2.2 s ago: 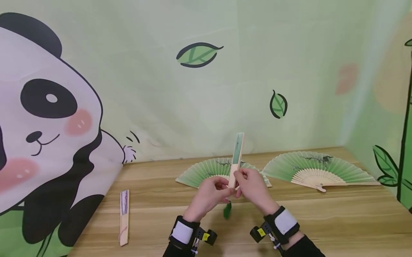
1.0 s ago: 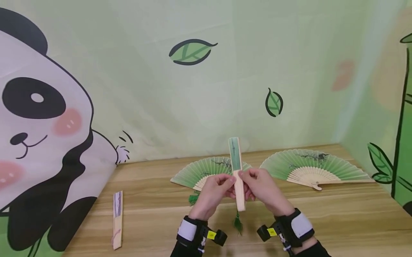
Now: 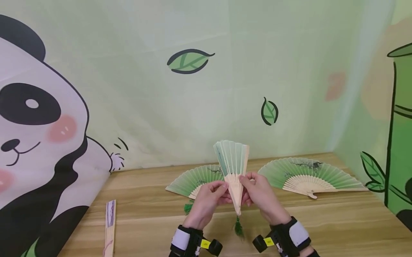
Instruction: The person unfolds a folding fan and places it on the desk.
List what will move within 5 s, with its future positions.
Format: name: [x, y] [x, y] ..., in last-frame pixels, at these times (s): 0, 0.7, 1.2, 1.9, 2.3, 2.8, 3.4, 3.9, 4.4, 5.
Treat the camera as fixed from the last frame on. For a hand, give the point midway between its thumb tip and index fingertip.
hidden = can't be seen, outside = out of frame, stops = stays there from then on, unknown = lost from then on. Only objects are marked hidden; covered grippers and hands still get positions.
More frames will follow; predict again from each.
pale green folding fan with tassel: [234, 173] [234, 166] [236, 162] [235, 159] [236, 158] [236, 157] stops
left hand: [226, 180] [220, 176] [219, 174] stops
right hand: [236, 176] [243, 171] [249, 168] [252, 166] [253, 166] [254, 165] [255, 167] [255, 167] [257, 169] [259, 168]

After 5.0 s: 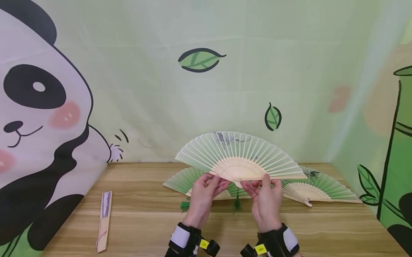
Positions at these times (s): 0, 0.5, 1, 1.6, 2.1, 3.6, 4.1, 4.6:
pale green folding fan with tassel: [239, 157] [241, 156] [241, 155] [242, 155] [271, 181] [283, 230] stops
left hand: [217, 172] [218, 173] [220, 174] [220, 175] [248, 199] [258, 246] [260, 252] unknown
right hand: [259, 171] [261, 171] [262, 172] [262, 172] [292, 195] unknown

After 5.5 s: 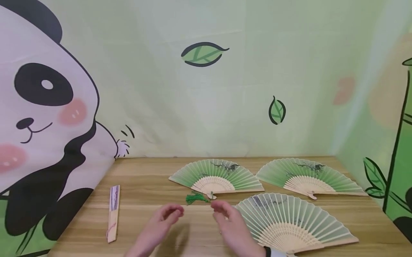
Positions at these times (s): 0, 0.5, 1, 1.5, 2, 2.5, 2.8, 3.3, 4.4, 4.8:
white folding fan with red blossoms: [113, 213] [113, 213] [114, 213] [114, 213] [122, 211] [139, 193] [169, 177] [214, 167] [227, 163] [227, 160]
left hand: [182, 203] [124, 198] unknown
right hand: [208, 201] [151, 208] [129, 208] [126, 214] [123, 214] [140, 196] [170, 175] [212, 168] [228, 166] [233, 162]

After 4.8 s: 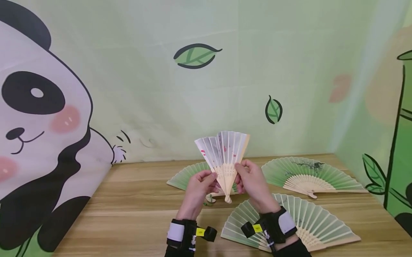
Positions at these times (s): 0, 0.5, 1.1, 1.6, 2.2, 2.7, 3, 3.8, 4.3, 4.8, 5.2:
white folding fan with red blossoms: [225, 162] [223, 159] [223, 153] [224, 150] [223, 149] [222, 148] [222, 147] [221, 145] [182, 149] [139, 174] [127, 191]
left hand: [215, 171] [210, 169] [206, 167] [204, 163] [203, 163] [202, 163] [200, 163] [196, 161] [161, 166] [119, 186] [108, 202]
right hand: [231, 164] [234, 162] [240, 159] [243, 159] [244, 158] [244, 158] [243, 158] [242, 163] [205, 164] [162, 183] [149, 198]

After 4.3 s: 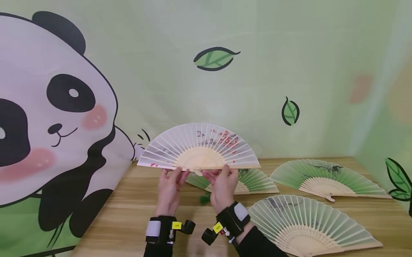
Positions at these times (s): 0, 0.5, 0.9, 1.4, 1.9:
white folding fan with red blossoms: [199, 147] [158, 170] [147, 186] [146, 194] [146, 199]
left hand: [179, 163] [140, 181] [130, 195] [127, 203] unknown
right hand: [221, 163] [179, 179] [167, 193] [165, 201] [165, 207]

